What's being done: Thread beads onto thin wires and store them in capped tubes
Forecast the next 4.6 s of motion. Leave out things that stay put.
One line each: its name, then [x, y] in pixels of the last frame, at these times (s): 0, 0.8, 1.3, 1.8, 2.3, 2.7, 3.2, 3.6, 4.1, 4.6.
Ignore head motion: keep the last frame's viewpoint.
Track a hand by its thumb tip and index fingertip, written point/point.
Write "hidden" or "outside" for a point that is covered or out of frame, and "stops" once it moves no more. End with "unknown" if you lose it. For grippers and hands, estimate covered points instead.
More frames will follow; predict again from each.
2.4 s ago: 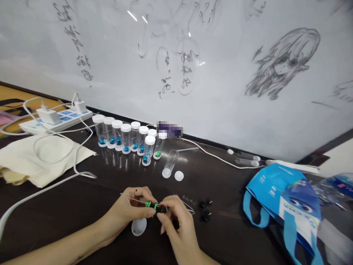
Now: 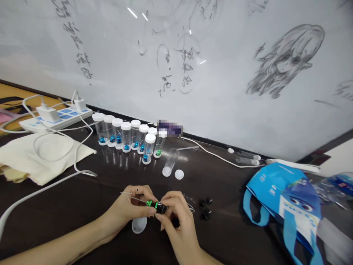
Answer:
right hand: [160, 213]/[159, 210] [160, 214]/[158, 214] [161, 211]/[159, 212] [161, 212]/[159, 217] [159, 214]/[159, 213] [160, 213]/[159, 211] [161, 211]/[159, 211] [161, 212]/[159, 214] [161, 213]/[158, 212] [173, 206]/[161, 212]

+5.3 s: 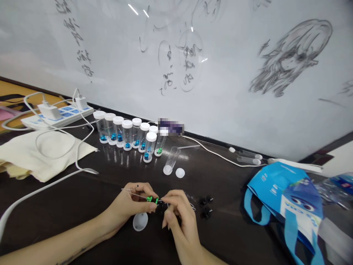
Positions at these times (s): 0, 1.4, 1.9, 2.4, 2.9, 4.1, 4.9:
left hand: [158, 207]/[157, 200] [159, 215]/[158, 206] [159, 212]/[157, 204] stops
right hand: [168, 209]/[161, 204] [163, 206]/[161, 227] [163, 207]/[160, 212] [163, 207]/[162, 221] [161, 209]/[161, 210] stops

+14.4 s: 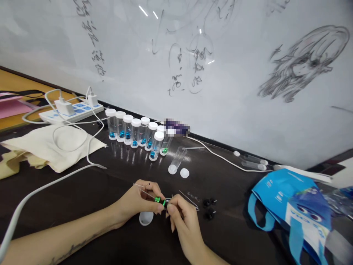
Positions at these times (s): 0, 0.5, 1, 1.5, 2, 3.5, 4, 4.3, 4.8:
thin wire with green beads and black end piece: [162, 202] [163, 198] [162, 197] [163, 194] [162, 194] stops
left hand: [166, 208]/[164, 202] [165, 204]/[163, 198] [165, 203]/[165, 197] stops
right hand: [167, 203]/[167, 214] [167, 203]/[167, 204] [169, 202]/[167, 203] [167, 199]/[167, 200] [165, 202]/[168, 199] [168, 201]/[164, 212] [164, 203]/[165, 206] stops

